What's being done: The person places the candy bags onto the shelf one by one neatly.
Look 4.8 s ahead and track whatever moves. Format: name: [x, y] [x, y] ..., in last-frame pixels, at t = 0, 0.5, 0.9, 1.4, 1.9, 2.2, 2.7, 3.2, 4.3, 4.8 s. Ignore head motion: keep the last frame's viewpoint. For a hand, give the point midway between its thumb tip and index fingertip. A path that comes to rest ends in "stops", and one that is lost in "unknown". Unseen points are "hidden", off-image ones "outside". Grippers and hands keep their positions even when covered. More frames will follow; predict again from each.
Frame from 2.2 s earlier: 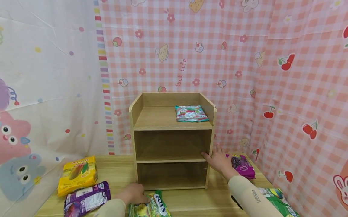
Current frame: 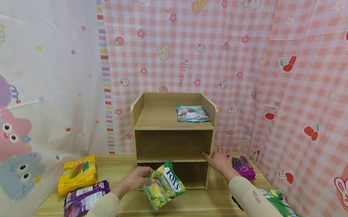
green Fox's Spring Tea candy bag: [164, 185] [168, 174] [169, 161] [163, 142] [158, 126] [157, 117] [157, 119] [156, 120] [156, 117] [156, 116]
left hand: [156, 176] [158, 168] [157, 156] [152, 141] [149, 128] [149, 119] [145, 112] [148, 119] [157, 126] [165, 128]

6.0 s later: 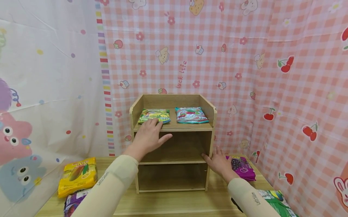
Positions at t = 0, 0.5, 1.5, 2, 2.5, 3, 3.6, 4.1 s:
left hand: [166, 128] [166, 126] [164, 126] [162, 129] [159, 135] [154, 143] [145, 157] [134, 164]

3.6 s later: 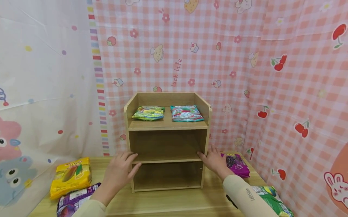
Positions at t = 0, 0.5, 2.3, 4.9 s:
purple Fox's Berries candy bag: [76, 200] [76, 200] [87, 200] hidden
left hand: [140, 157] [129, 164] [95, 190] unknown

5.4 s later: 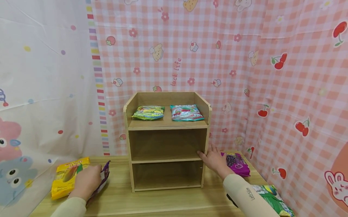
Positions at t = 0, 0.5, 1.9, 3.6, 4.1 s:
purple Fox's Berries candy bag: [101, 180] [110, 193] [110, 194] hidden [109, 194]
left hand: [102, 172] [109, 174] [105, 192] unknown

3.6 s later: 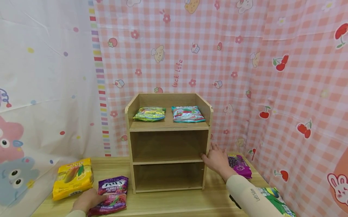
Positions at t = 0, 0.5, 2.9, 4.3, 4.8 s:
purple Fox's Berries candy bag: hidden [110, 196] hidden [109, 161] [119, 159]

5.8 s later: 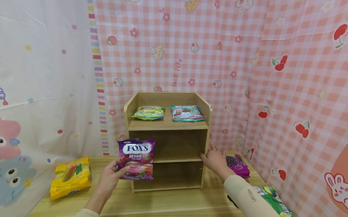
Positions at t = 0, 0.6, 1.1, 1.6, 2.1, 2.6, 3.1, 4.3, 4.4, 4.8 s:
purple Fox's Berries candy bag: [136, 159] [145, 158] [151, 154] [151, 153] [151, 154] [151, 154] [151, 153] [150, 149] stops
left hand: [130, 160] [139, 159] [146, 155] [144, 150] [143, 151] [156, 161] [155, 162] [155, 159] [155, 160] [156, 162]

